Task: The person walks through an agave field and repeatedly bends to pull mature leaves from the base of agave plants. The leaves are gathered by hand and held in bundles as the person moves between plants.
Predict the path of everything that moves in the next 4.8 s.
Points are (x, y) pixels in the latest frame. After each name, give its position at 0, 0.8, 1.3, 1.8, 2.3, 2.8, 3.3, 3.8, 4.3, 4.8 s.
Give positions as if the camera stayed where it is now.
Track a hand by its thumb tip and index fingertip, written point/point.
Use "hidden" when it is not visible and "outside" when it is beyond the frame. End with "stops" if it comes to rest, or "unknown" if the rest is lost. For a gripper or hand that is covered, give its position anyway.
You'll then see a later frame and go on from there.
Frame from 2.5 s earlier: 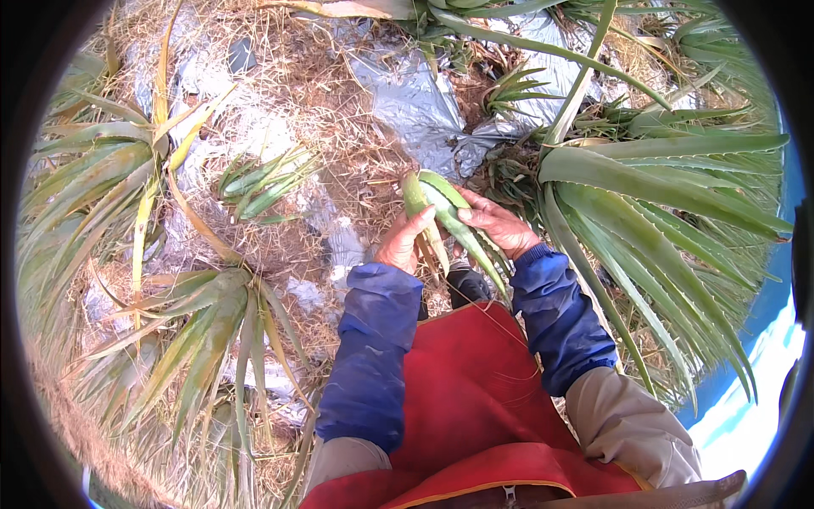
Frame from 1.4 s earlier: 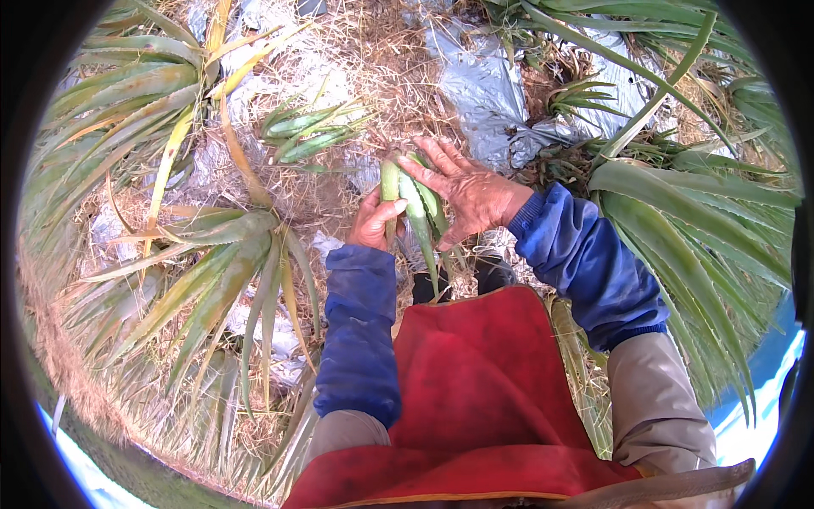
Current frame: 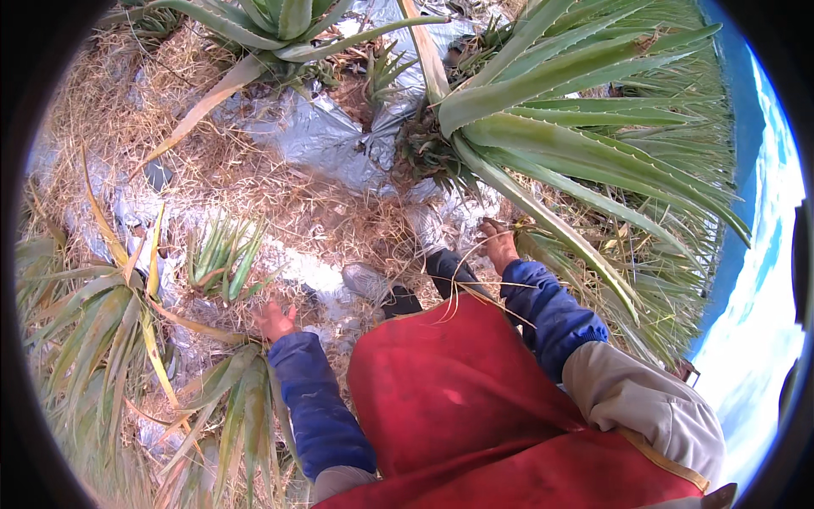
left hand: (270, 298)/(253, 305) (435, 160)/(419, 137) (450, 196)/(443, 178) (434, 257)/(421, 242) (410, 278)/(409, 284) (434, 275)/(425, 263) (518, 259)/(508, 231) (621, 194)/(607, 168) (611, 121)/(594, 114) (604, 116)/(590, 116)
right hand: (486, 225)/(481, 221) (472, 182)/(476, 168) (451, 163)/(451, 158) (441, 178)/(444, 165) (483, 240)/(478, 237) (513, 241)/(504, 240) (533, 217)/(517, 222) (583, 171)/(574, 169) (569, 150)/(563, 150) (571, 147)/(563, 144)

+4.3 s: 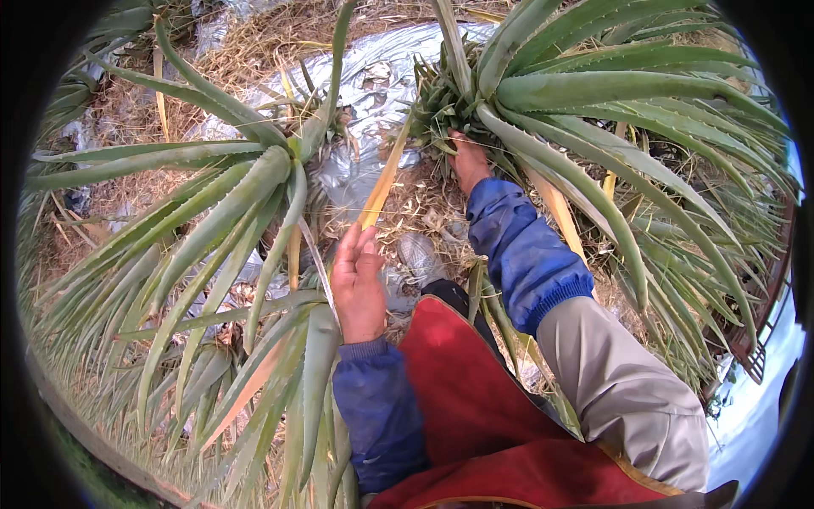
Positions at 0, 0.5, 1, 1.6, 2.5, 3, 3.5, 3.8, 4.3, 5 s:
small green agave offshoot: hidden (422, 127) (427, 119) (431, 127) (432, 145) (430, 148) (430, 150) (417, 222) (502, 254) (482, 348)
left hand: (364, 245)/(352, 227) (395, 126)/(394, 122) (416, 115)/(414, 115) (441, 154)/(435, 146) (449, 173)/(453, 178) (454, 168)/(456, 173) (447, 174)/(454, 173) (455, 240)/(448, 228) (470, 324)/(449, 305) (450, 475)/(439, 451)
right hand: (446, 135)/(444, 133) (445, 125)/(439, 122) (447, 112)/(440, 118) (429, 127)/(433, 131) (424, 135)/(428, 128) (421, 130)/(431, 130) (416, 143)/(425, 141) (417, 219)/(419, 196) (495, 237)/(500, 209) (489, 324)/(486, 299)

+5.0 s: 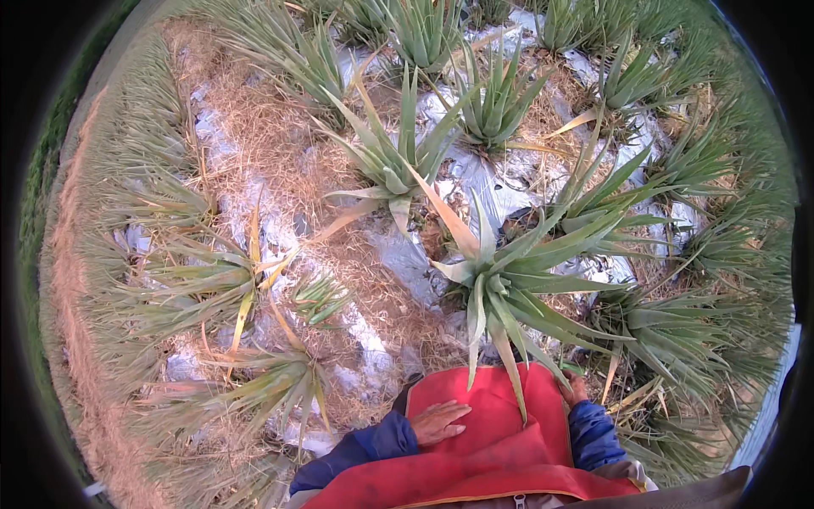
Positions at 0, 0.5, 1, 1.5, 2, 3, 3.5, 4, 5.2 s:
left hand: (463, 429)/(470, 407) (354, 413)/(354, 403) (349, 432)/(353, 423) (321, 384)/(328, 376) (322, 362)/(329, 359) (262, 346)/(271, 345) (251, 327)/(257, 322) (238, 342)/(244, 340) (235, 318)/(229, 321)
right hand: (555, 381)/(559, 373) (511, 398)/(516, 385) (422, 370)/(432, 339) (460, 272)/(466, 257) (392, 142)/(401, 139) (260, 162)/(273, 161) (253, 294)/(258, 284) (242, 301)/(245, 296) (248, 304)/(252, 301)

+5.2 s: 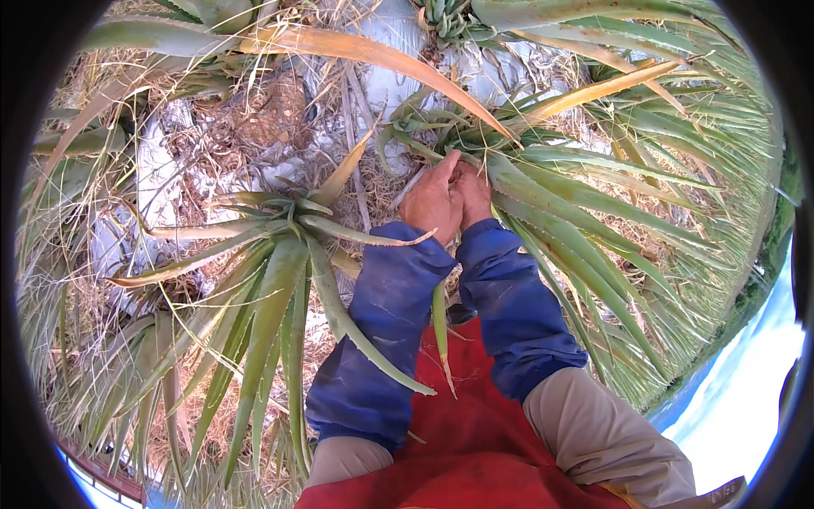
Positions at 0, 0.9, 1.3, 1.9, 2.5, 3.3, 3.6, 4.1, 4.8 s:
small green agave offshoot: hidden hidden hidden (428, 156) (458, 157) (448, 172) (435, 172) (444, 198) (419, 243)
left hand: (452, 196)/(450, 155) (452, 215)/(446, 187) (438, 188)/(416, 164) (396, 146)/(405, 150) (427, 154)/(427, 153) (452, 192)/(431, 179) (440, 204)/(423, 185) (456, 227)/(440, 220) (446, 286)/(445, 278)
right hand: (453, 166)/(453, 167) (494, 139)/(482, 135) (448, 145)/(452, 139) (439, 152)/(436, 151) (459, 138)/(450, 143) (433, 152)/(435, 158) (429, 148)/(435, 151) (428, 175)/(441, 170) (415, 248)/(433, 220)

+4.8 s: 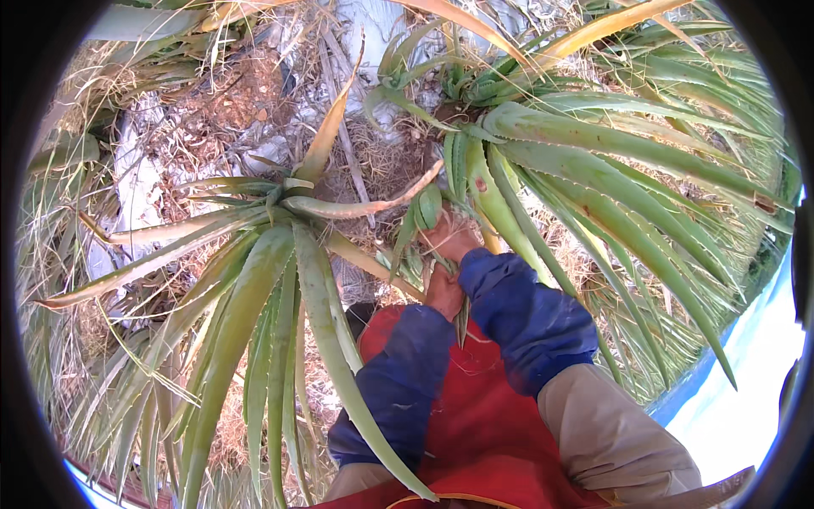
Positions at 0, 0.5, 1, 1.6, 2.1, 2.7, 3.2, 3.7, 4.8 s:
small green agave offshoot: (426, 219) (446, 234) (442, 340) (399, 243) stops
small green agave offshoot: (394, 84) (394, 84) (394, 84) (394, 84) (404, 47) (406, 77) (408, 96) (438, 106) (481, 314)
left hand: (462, 266)/(460, 258) (475, 307)/(466, 285) (392, 349)/(372, 315) (421, 386)/(407, 358) (402, 423)/(393, 406) (380, 414)/(372, 399) (380, 414)/(372, 399) (394, 410)/(385, 395) (425, 406)/(417, 392)
right hand: (422, 226)/(440, 193) (439, 272)/(455, 221) (442, 359)/(446, 323) (435, 300)/(429, 290) (377, 84)/(383, 80) (403, 71)/(410, 60) (420, 112)/(430, 90) (449, 133)/(467, 114) (482, 357)/(492, 324)

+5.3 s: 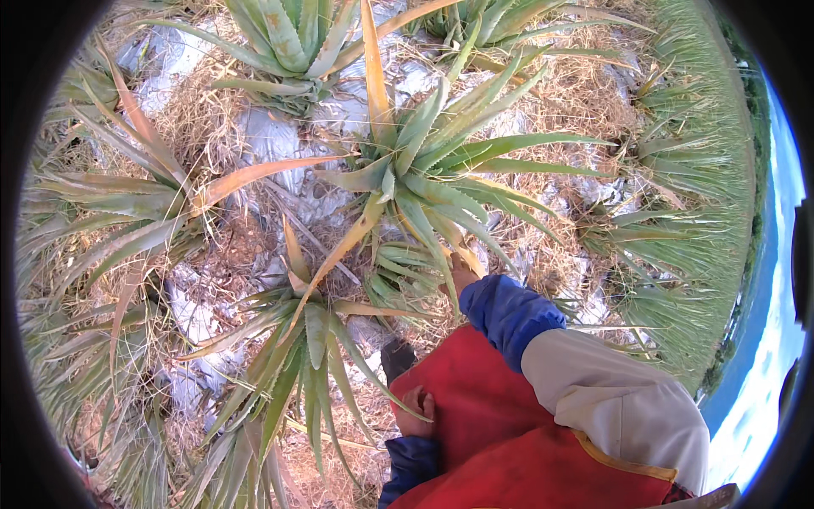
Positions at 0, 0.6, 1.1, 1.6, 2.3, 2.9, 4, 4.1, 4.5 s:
left hand: (430, 397)/(421, 389) (464, 381)/(453, 371) (490, 338)/(476, 333) (497, 221)/(479, 206) (440, 223)/(445, 209) (576, 128)/(559, 139) (608, 125)/(593, 138) (606, 130)/(592, 142) (607, 149)/(595, 163)
right hand: (437, 285)/(436, 261) (503, 311)/(494, 300) (578, 317)/(571, 312) (603, 310)/(594, 308) (670, 196)/(662, 190) (668, 177)/(662, 179) (678, 100)/(671, 105) (674, 93)/(668, 98) (658, 63)/(653, 69)

